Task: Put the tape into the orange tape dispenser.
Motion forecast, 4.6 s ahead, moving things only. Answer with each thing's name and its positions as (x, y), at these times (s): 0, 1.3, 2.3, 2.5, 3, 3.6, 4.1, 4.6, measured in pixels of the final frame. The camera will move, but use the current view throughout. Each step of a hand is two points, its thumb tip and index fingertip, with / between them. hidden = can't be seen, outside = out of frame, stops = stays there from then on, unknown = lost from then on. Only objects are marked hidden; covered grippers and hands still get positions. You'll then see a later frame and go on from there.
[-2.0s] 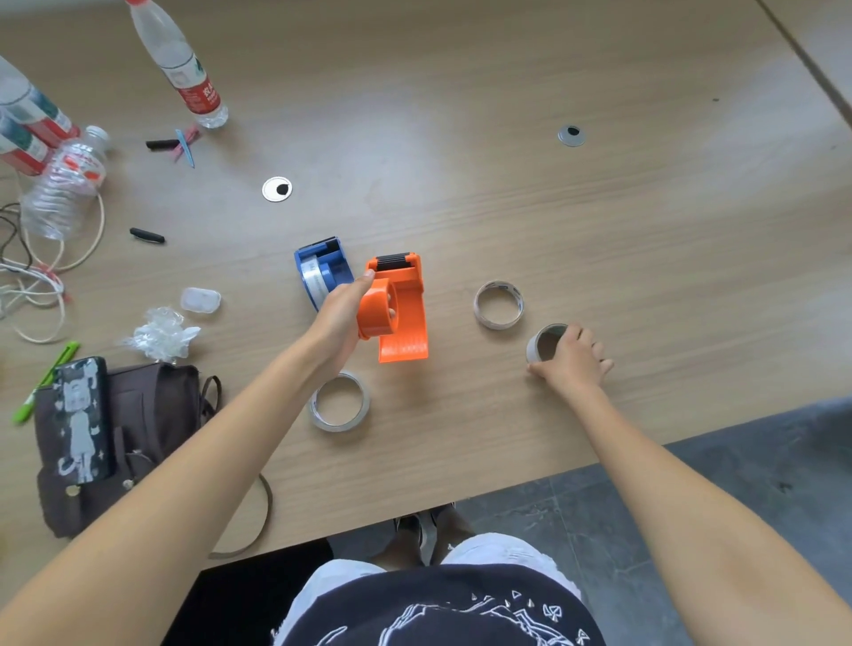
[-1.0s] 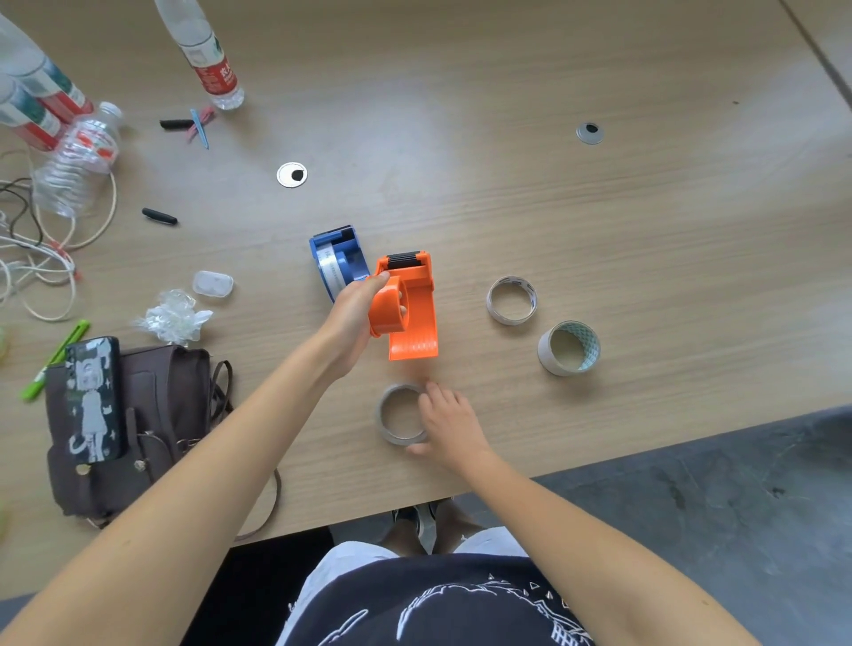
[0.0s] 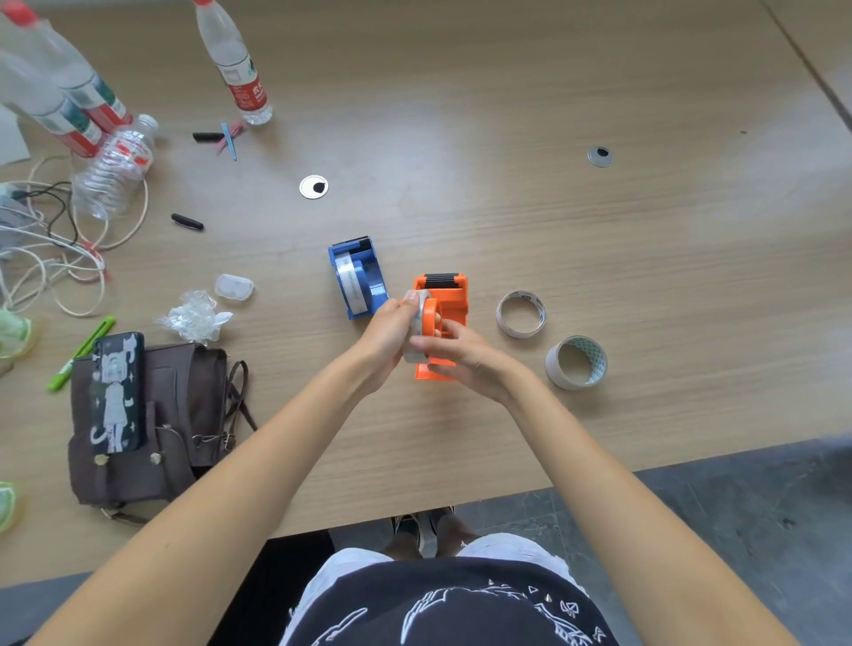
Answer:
orange tape dispenser: (441, 317) (428, 361) (417, 361) (425, 375) (417, 380) (418, 386) stops
clear tape roll with printed core: (418, 326) (418, 346) (401, 352) (402, 352) (382, 360) (371, 387) (370, 405) (368, 417)
left hand: (414, 292)/(435, 314) (438, 311)/(431, 334) (431, 315)/(406, 339) (443, 336)/(419, 346) (419, 342)/(392, 358) (408, 349)/(408, 379) (410, 368)/(411, 360) (409, 381)/(418, 393)
right hand: (409, 343)/(407, 329) (434, 309)/(429, 315) (428, 324)/(427, 326) (429, 324)/(433, 321) (441, 309)/(441, 311) (447, 323)/(447, 334) (453, 308)/(449, 316) (449, 300)/(450, 308)

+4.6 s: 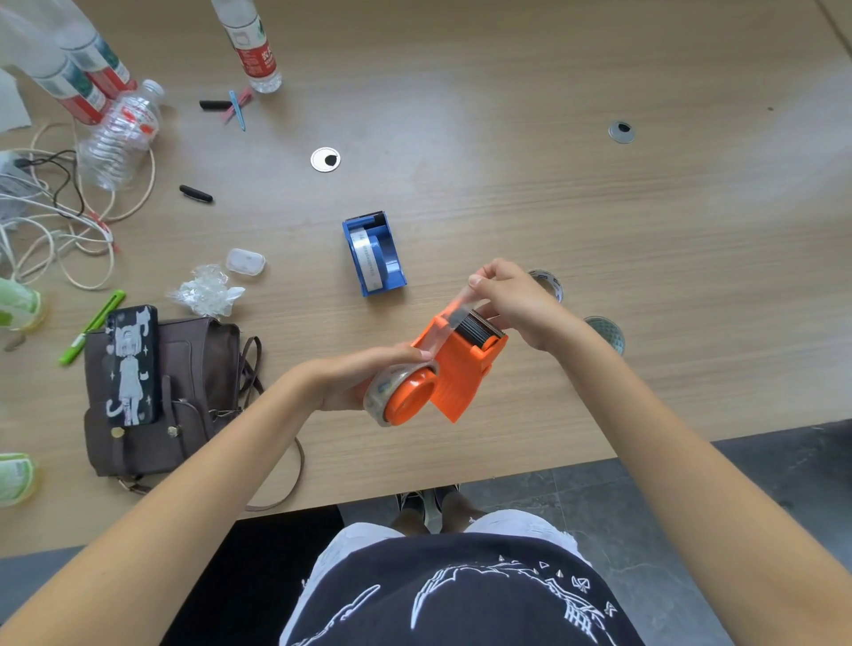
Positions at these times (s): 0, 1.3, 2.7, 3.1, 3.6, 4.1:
orange tape dispenser: (446, 365) (447, 374) (437, 390) (446, 388) (445, 368) (442, 364)
left hand: (433, 357)/(439, 370) (417, 366)/(432, 377) (411, 386)/(421, 391) (420, 388)/(427, 388) (434, 362)/(441, 359) (435, 359)/(437, 353)
right hand: (472, 276)/(474, 284) (461, 258)/(462, 263) (471, 315)/(477, 294) (465, 304)/(481, 281) (468, 289)/(483, 294) (465, 321)/(475, 291)

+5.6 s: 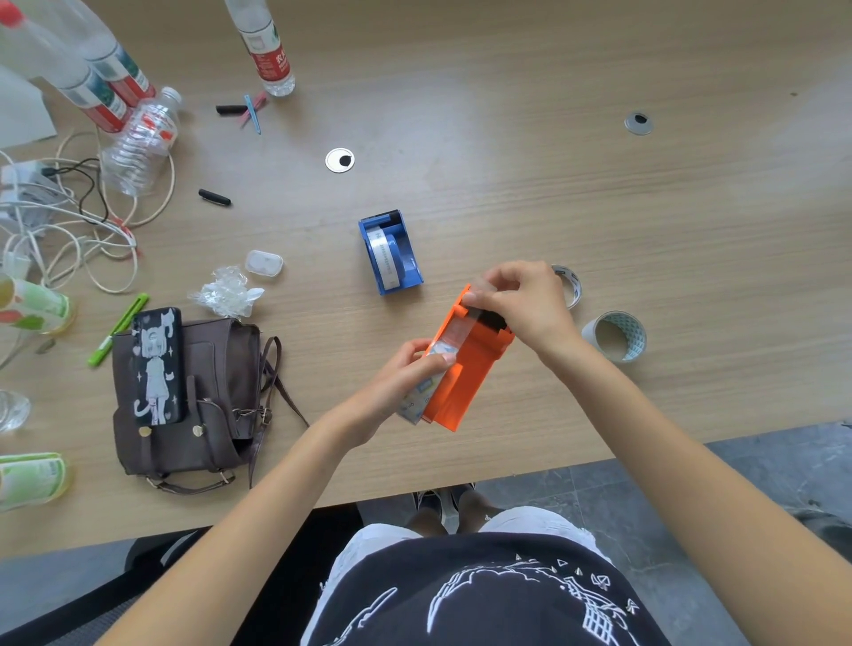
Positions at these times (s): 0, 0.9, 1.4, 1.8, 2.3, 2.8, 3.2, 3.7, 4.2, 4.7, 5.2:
orange tape dispenser: (462, 361) (463, 372) (459, 379) (462, 374) (471, 374) (478, 352) (473, 318) (465, 221) (464, 232) (467, 215) (466, 225)
clear tape roll with printed core: (425, 385) (419, 400) (413, 401) (419, 399) (431, 400) (437, 377) (439, 344) (460, 246) (463, 254) (462, 227) (462, 242)
blue tape dispenser: (390, 252) (390, 252) (390, 252) (390, 252) (390, 252) (390, 252) (390, 252) (390, 252) (390, 252) (388, 231) (391, 249)
left hand: (455, 358)/(450, 346) (457, 361)/(454, 360) (445, 410)/(453, 367) (447, 413)/(457, 357) (460, 415)/(466, 353) (468, 395)/(471, 333) (472, 345)/(470, 314) (437, 203)/(476, 225) (438, 230)/(445, 264) (430, 242)/(410, 219) (408, 269)/(368, 234)
right hand: (461, 296)/(473, 294) (465, 290)/(478, 297) (473, 295)/(470, 307) (471, 300)/(471, 305) (476, 314)/(469, 313) (473, 323)/(473, 320) (461, 291)/(467, 299) (458, 221)/(450, 232) (452, 209)/(463, 223) (442, 219)/(470, 224) (444, 262)/(466, 255)

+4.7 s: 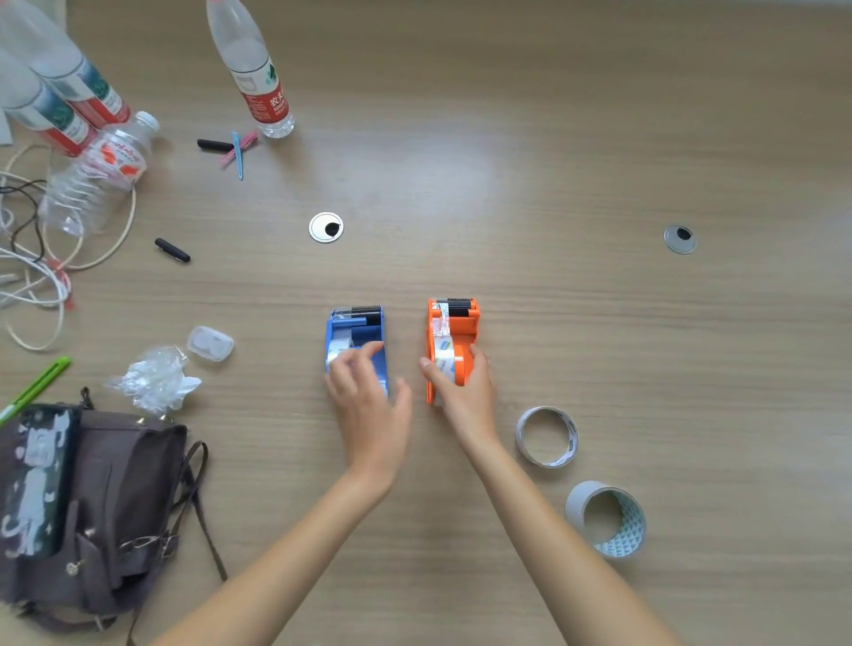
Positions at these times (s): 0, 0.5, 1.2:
orange tape dispenser: (453, 344) (453, 345) (461, 329)
blue tape dispenser: (355, 344) (362, 352) (377, 332)
left hand: (398, 381)/(379, 348) (372, 394)/(330, 344) (380, 370)/(344, 318)
right hand: (417, 356)/(457, 345) (417, 390)/(448, 378) (428, 371)/(458, 362)

